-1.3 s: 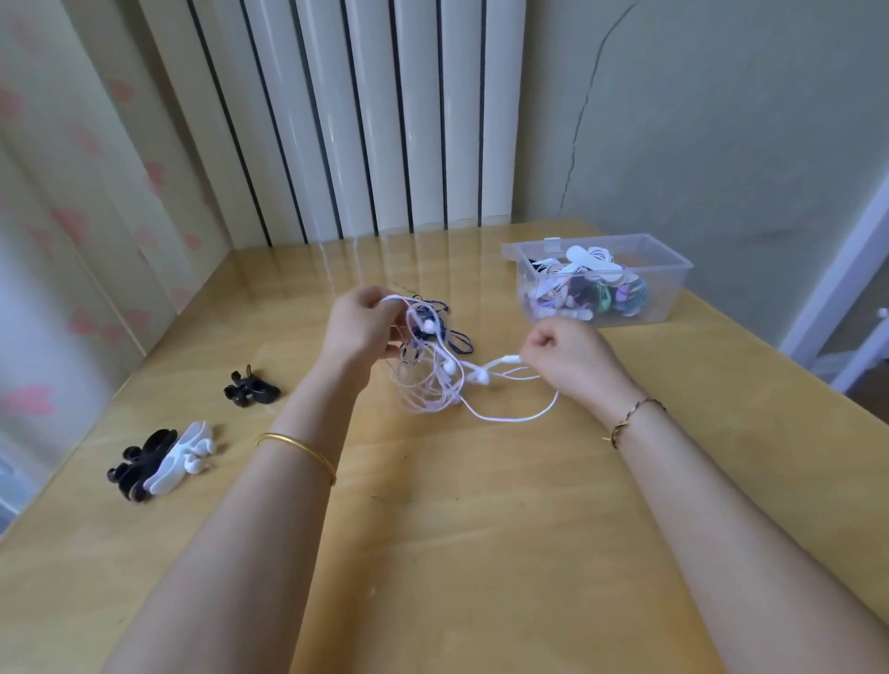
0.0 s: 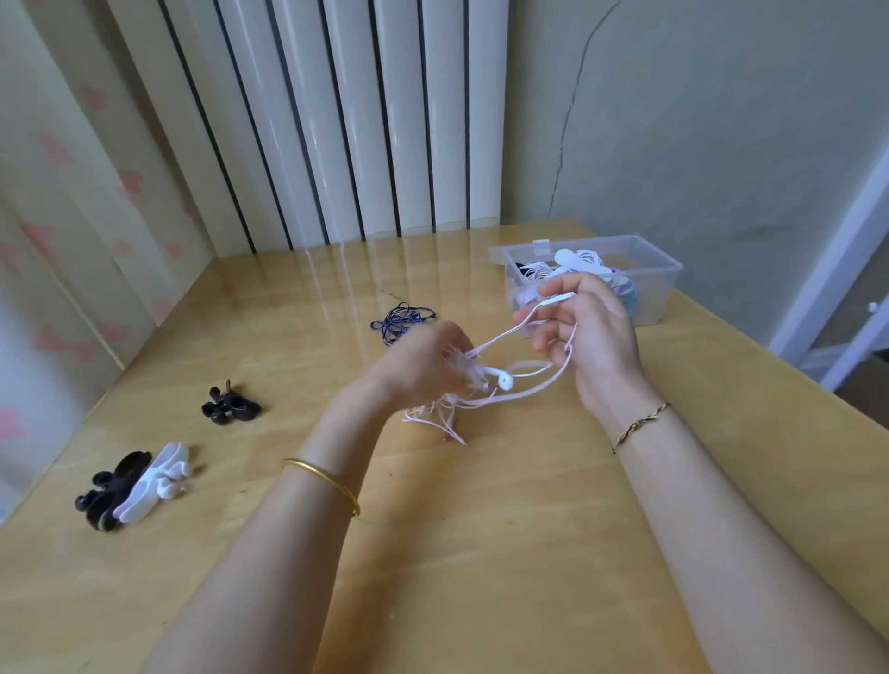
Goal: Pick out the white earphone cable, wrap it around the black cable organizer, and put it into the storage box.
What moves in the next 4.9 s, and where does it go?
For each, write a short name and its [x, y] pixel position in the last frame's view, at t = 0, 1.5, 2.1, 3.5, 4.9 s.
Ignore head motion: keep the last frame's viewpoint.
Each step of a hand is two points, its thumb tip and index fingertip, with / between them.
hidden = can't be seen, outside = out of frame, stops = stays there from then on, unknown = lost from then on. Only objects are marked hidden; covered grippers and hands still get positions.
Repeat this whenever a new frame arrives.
white earphones: [517, 364] [462, 390] [490, 364] [499, 381] [481, 386]
white earphones: [444, 403] [436, 374] [464, 354] [439, 357] [425, 369]
left hand: [461, 381]/[471, 358] [405, 237]/[420, 223] [432, 324]/[442, 322] [439, 304]/[450, 317] [392, 325]/[405, 308]
right hand: [567, 316]/[548, 297] [454, 378]/[446, 358] [483, 342]/[479, 300] [513, 345]/[512, 334] [563, 305]/[562, 317]

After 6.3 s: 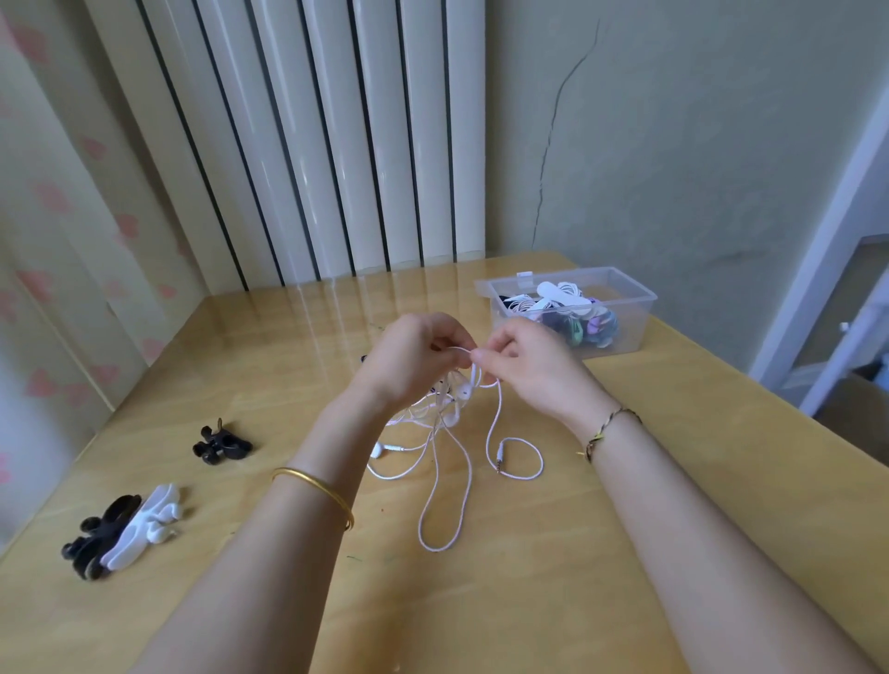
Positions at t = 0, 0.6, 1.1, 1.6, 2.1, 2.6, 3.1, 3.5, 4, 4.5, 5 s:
white earphones: [451, 414] [472, 374] [474, 412] [468, 441] [492, 403] [505, 347] [494, 349] [506, 382] [492, 360] [508, 356] [515, 378]
white earphones: [414, 424] [413, 420] [409, 410] [404, 442] [411, 437] [401, 418] [418, 419] [412, 418] [411, 410] [395, 387] [404, 393]
left hand: [465, 356]/[475, 356] [398, 357]/[425, 353] [341, 344]/[370, 340] [419, 341]/[437, 340] [420, 366]/[422, 368] [378, 329]/[381, 326] [412, 340]/[418, 327] [413, 358]/[418, 346] [427, 348]/[416, 349] [369, 332]/[373, 342] [365, 328]/[376, 331]
right hand: [467, 347]/[485, 359] [530, 289]/[525, 295] [503, 401]/[504, 400] [481, 376]/[479, 378] [498, 306]/[509, 311] [511, 291]/[526, 300] [463, 309]/[458, 321] [478, 324]/[488, 322] [472, 339]/[471, 342] [530, 315]/[527, 317] [500, 327]/[500, 335]

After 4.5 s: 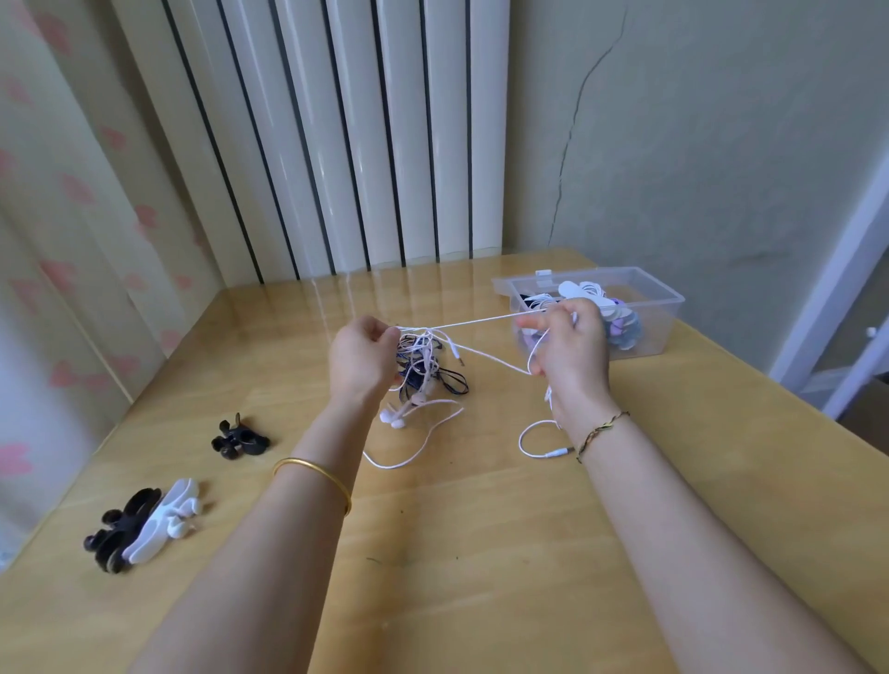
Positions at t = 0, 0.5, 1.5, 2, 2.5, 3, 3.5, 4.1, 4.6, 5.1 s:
white earphones: [532, 359] [539, 381] [522, 380] [541, 368] [527, 380] [522, 389] [524, 418] [533, 383] [536, 391] [564, 383]
white earphones: [414, 386] [426, 394] [444, 416] [435, 430] [432, 413] [436, 424] [436, 418] [437, 409] [441, 404] [444, 416]
left hand: [388, 330]/[393, 340] [386, 326]/[397, 330] [422, 363]/[453, 345] [434, 353]/[444, 351] [423, 340]/[429, 339] [479, 354]/[484, 343] [438, 346]/[439, 349] [438, 362]/[453, 343] [446, 341]/[448, 323] [421, 370]/[426, 342]
right hand: [555, 317]/[553, 319] [525, 328]/[525, 337] [513, 318]/[510, 328] [548, 311]/[537, 308] [482, 362]/[492, 373] [488, 311]/[482, 330] [459, 379]/[471, 383] [534, 304]/[524, 319] [536, 326]/[524, 333] [584, 306]/[575, 315]

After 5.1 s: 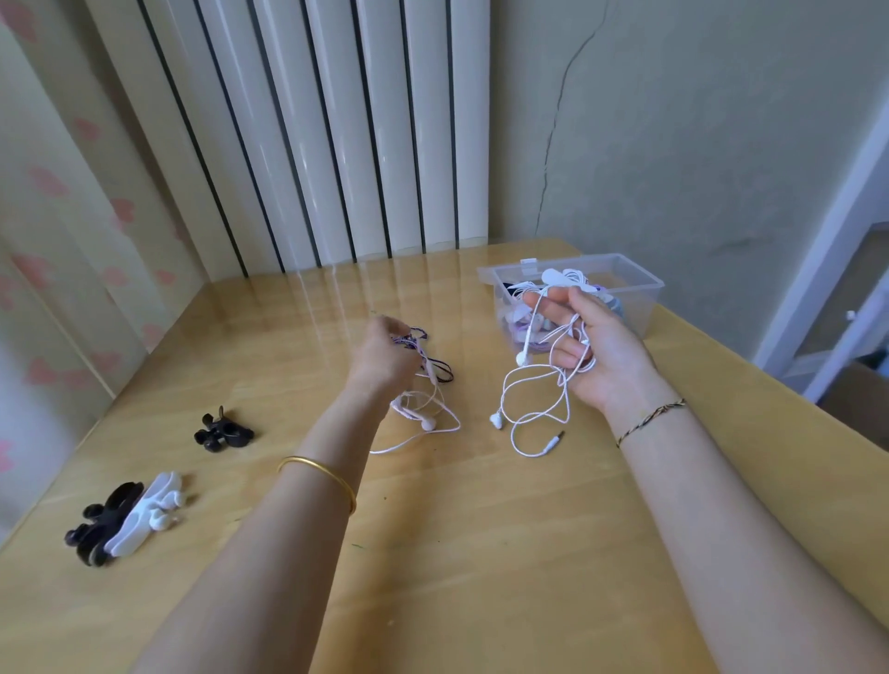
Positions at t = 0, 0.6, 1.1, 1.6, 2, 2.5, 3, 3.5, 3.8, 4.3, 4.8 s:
white earphones: [545, 368] [571, 361] [569, 388] [549, 440] [558, 428] [542, 444] [556, 437] [552, 434] [553, 435] [553, 433] [550, 425]
white earphones: [420, 400] [438, 418] stops
left hand: [404, 359]/[409, 331] [514, 425]/[506, 423] [462, 299]/[472, 304] [504, 319]/[495, 320] [478, 345]/[501, 338] [443, 325]/[450, 308] [481, 344]/[507, 355] [476, 329]/[490, 314] [453, 325]/[466, 310] [485, 331]/[502, 321] [475, 330]/[494, 329]
right hand: [564, 292]/[555, 300] [600, 306]/[598, 299] [586, 352]/[584, 350] [516, 311]/[502, 325] [507, 302]/[500, 313] [449, 368]/[448, 391] [500, 339]/[496, 353] [494, 346]/[486, 366] [480, 348]/[475, 370] [499, 341]/[490, 361] [507, 328]/[500, 348]

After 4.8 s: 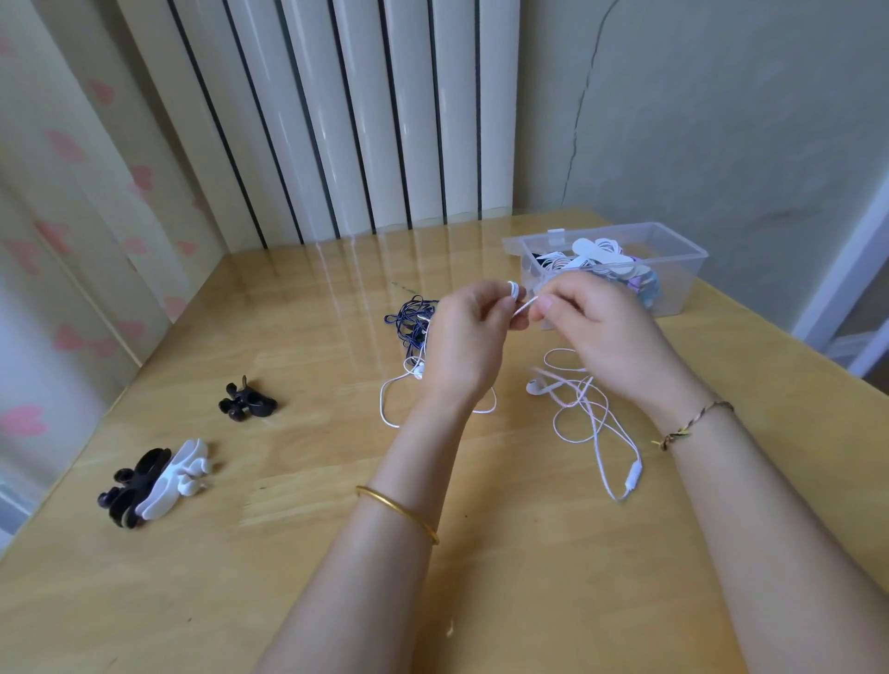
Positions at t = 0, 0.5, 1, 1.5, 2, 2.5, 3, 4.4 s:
white earphones: [583, 400] [567, 400] [583, 395] [565, 369] [550, 385] [549, 355] [510, 317] [492, 294]
left hand: [504, 299]/[525, 298] [486, 276]/[502, 264] [511, 282]/[532, 300] [509, 286]/[517, 309] [486, 283]/[506, 282] [499, 278]/[528, 287] [492, 277]/[511, 274] [487, 285]/[494, 280]
right hand: [540, 297]/[533, 318] [508, 336]/[501, 361] [543, 292]/[538, 311] [547, 284]/[539, 305] [506, 346]/[507, 373] [539, 298]/[532, 319] [522, 329]/[517, 348] [517, 333]/[516, 353]

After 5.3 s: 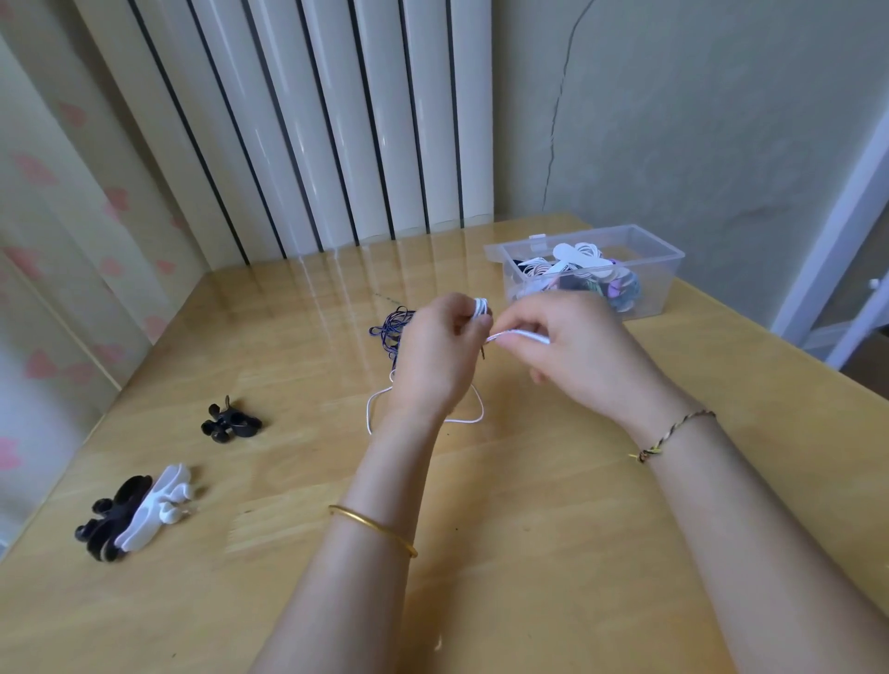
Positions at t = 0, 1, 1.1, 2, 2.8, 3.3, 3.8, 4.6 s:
white earphones: [483, 317] [406, 346] [386, 349] [321, 342] [305, 361] [313, 356] [304, 356] [311, 378]
left hand: [480, 312]/[487, 325] [383, 321]/[393, 338] [361, 327]/[365, 347] [285, 339]/[303, 351] [283, 329]/[296, 349] [301, 373]/[300, 348] [306, 369]/[301, 351] [238, 420]/[229, 416]
right hand: [497, 333]/[494, 340] [387, 330]/[386, 347] [365, 330]/[367, 357] [308, 336]/[304, 359] [315, 343]/[306, 361] [321, 340]/[317, 348] [319, 336]/[318, 347] [330, 354]/[339, 369]

